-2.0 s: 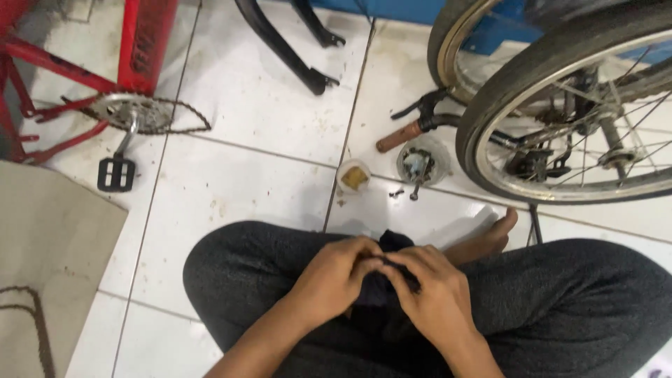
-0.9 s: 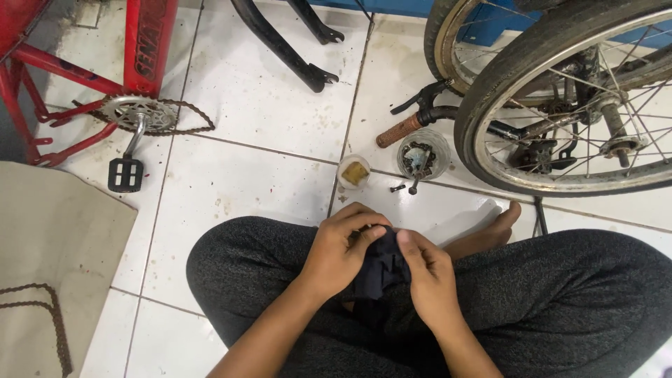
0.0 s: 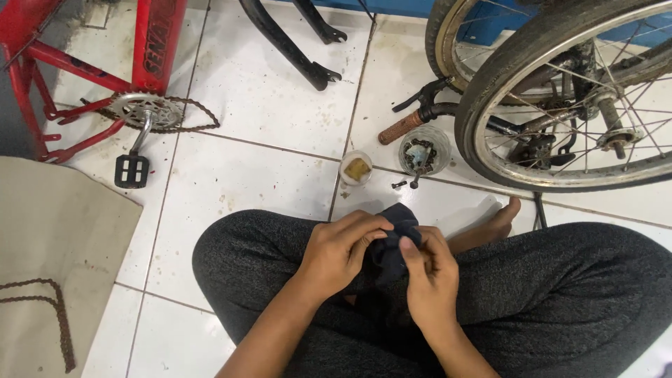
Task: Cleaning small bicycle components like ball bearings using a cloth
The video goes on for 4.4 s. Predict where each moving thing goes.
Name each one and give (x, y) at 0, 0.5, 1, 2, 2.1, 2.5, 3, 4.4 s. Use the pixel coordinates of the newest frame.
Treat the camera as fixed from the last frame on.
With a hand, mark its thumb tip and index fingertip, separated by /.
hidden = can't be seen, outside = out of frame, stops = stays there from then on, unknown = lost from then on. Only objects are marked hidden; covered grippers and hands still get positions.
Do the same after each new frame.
dark navy cloth: (390, 248) (391, 265) (393, 248) (422, 228) (407, 222) stops
small dark bolt: (399, 185) (399, 185) (399, 185) (399, 185) (399, 185) (398, 184) (394, 210) (393, 218)
small metal nut: hidden hidden hidden (437, 206) (435, 205) (426, 200) (408, 206) (397, 218)
left hand: (376, 230)/(390, 224) (370, 232)/(390, 230) (371, 238)/(388, 237) (401, 229)/(383, 251) (405, 208)/(395, 219) (390, 195)/(390, 178) (386, 215)/(386, 210) (380, 211)/(385, 197)
right hand: (405, 240)/(399, 247) (395, 255)/(385, 234) (391, 253)/(389, 234) (441, 213)/(435, 208) (439, 210)/(428, 209) (432, 205)/(426, 202) (411, 213)/(408, 198) (398, 222)/(397, 207)

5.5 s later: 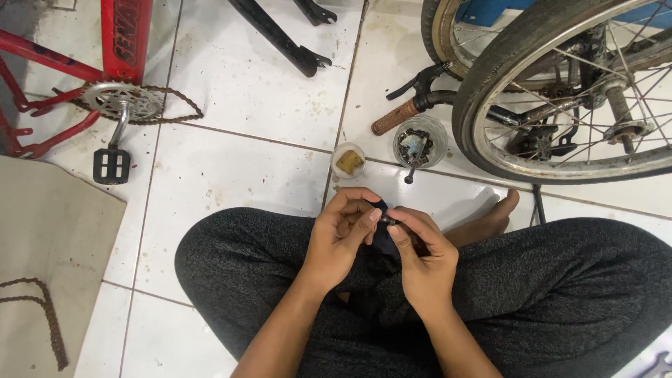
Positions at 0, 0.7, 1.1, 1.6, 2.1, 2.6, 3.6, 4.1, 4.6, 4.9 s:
small dark bolt: (385, 219) (387, 221) (387, 223) (386, 214) (389, 213) (415, 171) hidden hidden hidden hidden
left hand: (377, 213)/(378, 202) (373, 211)/(377, 197) (388, 223)/(393, 210) (379, 216)/(380, 207) (384, 217)/(386, 208) (409, 178)/(409, 166) (396, 146)/(420, 132) (400, 123)/(408, 117) (404, 143)/(412, 158) (414, 147)/(413, 158)
right hand: (392, 228)/(391, 212) (392, 224)/(390, 211) (407, 218)/(393, 240) (456, 222)/(394, 216) (400, 219)/(392, 216) (426, 195)/(422, 182) (393, 208)/(395, 195) (407, 199)/(406, 183) (421, 191)/(421, 172) (421, 188)/(421, 171)

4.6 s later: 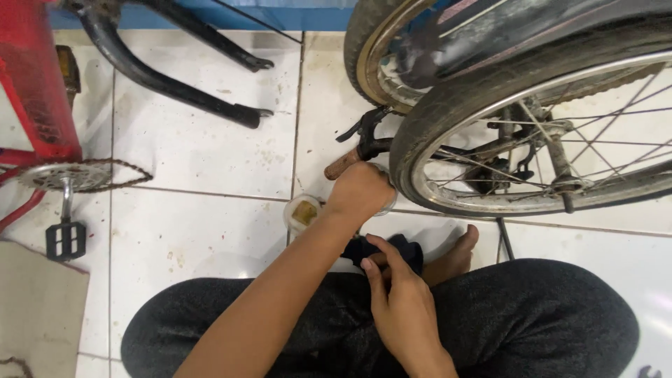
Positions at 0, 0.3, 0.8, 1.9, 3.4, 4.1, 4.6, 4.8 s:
small dark bolt: hidden hidden hidden (345, 295) (331, 314) (338, 294) (335, 307) (336, 308)
left hand: (360, 187)/(369, 204) (373, 186)/(373, 199) (359, 196)/(368, 205) (331, 304)/(337, 288) (303, 322)/(334, 287) (327, 294)/(328, 282) (327, 295)/(310, 310) (328, 296)/(309, 319)
right hand: (367, 265)/(368, 237) (365, 263)/(367, 238) (363, 266)/(370, 237) (352, 309)/(349, 281) (341, 319)/(338, 295) (340, 312)/(338, 286) (339, 320)/(339, 300) (335, 321)/(331, 297)

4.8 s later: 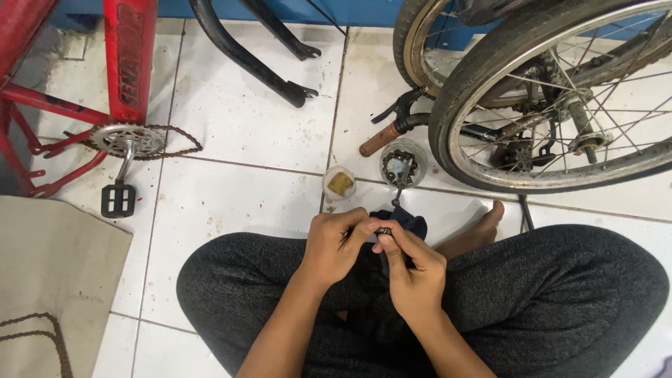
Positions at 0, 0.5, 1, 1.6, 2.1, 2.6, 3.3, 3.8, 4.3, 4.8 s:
small dark bolt: (383, 231) (390, 221) (389, 224) (385, 210) (387, 207) (382, 208) (376, 209) (345, 203) (310, 196) (308, 201)
left hand: (377, 219)/(357, 243) (377, 223)/(380, 213) (363, 205)/(360, 230) (346, 209)/(344, 203) (369, 211)/(376, 209) (378, 212)/(377, 211) (375, 211)/(377, 206) (321, 211)/(319, 213) (310, 198)/(317, 196) (311, 200)/(316, 196)
right hand: (383, 240)/(379, 222) (394, 232)/(389, 216) (393, 233)/(389, 218) (397, 217)/(392, 210) (399, 207)/(388, 209) (401, 217)/(400, 219) (382, 205)/(379, 209) (358, 229)/(362, 222) (333, 192)/(339, 181) (351, 192)/(352, 189)

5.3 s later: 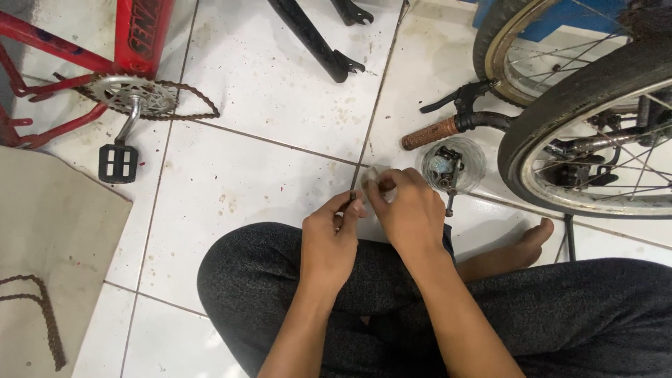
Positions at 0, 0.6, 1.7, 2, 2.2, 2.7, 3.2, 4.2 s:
dark navy cloth: (445, 239) (445, 239) (445, 239) (445, 239) (445, 239) (445, 239) (445, 239) (409, 232)
small dark bolt: (351, 197) (363, 187) (373, 189) (373, 189) (374, 195) (378, 209) (382, 223) (392, 226)
left hand: (353, 202)/(358, 196) (365, 191)/(367, 186) (370, 198)/(366, 195) (372, 192)/(365, 189) (356, 190)/(355, 179) (370, 193)/(359, 188) (389, 226)/(382, 220) (388, 226)/(380, 233)
right hand: (372, 183)/(380, 184) (380, 187)/(381, 162) (391, 188)/(384, 171) (389, 186)/(385, 170) (381, 188)/(382, 171) (378, 199)/(380, 180) (431, 242)/(430, 229) (413, 223)/(424, 223)

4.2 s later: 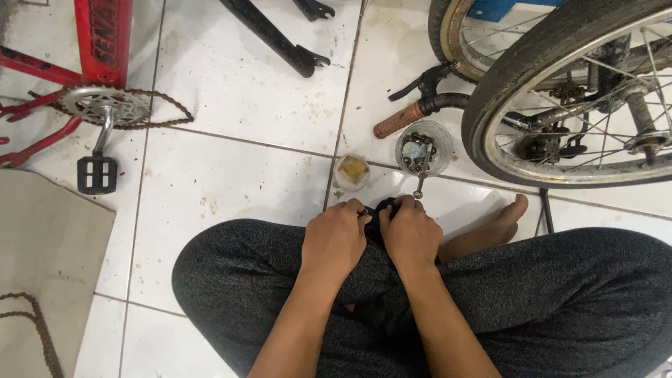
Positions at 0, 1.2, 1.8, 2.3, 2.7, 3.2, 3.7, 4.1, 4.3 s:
dark navy cloth: (382, 216) (408, 214) (408, 214) (408, 214) (381, 213) (375, 213) (375, 211) (404, 225) (402, 234)
small dark bolt: (364, 212) (323, 195) (328, 197) (329, 197) (334, 198) (341, 201) hidden hidden hidden
left hand: (360, 213)/(354, 221) (328, 201)/(323, 194) (331, 203)/(324, 197) (330, 206)/(325, 200) (337, 206)/(329, 200) (346, 207)/(337, 200) (370, 226)/(366, 218) (394, 234)/(398, 227) (392, 240)/(402, 237)
right hand: (390, 209)/(401, 208) (365, 180)/(360, 191) (351, 184)/(361, 173) (358, 186)/(359, 180) (397, 211)/(401, 212) (385, 211)/(399, 204) (384, 212)/(396, 218) (426, 226)/(406, 231) (413, 226)/(394, 235)

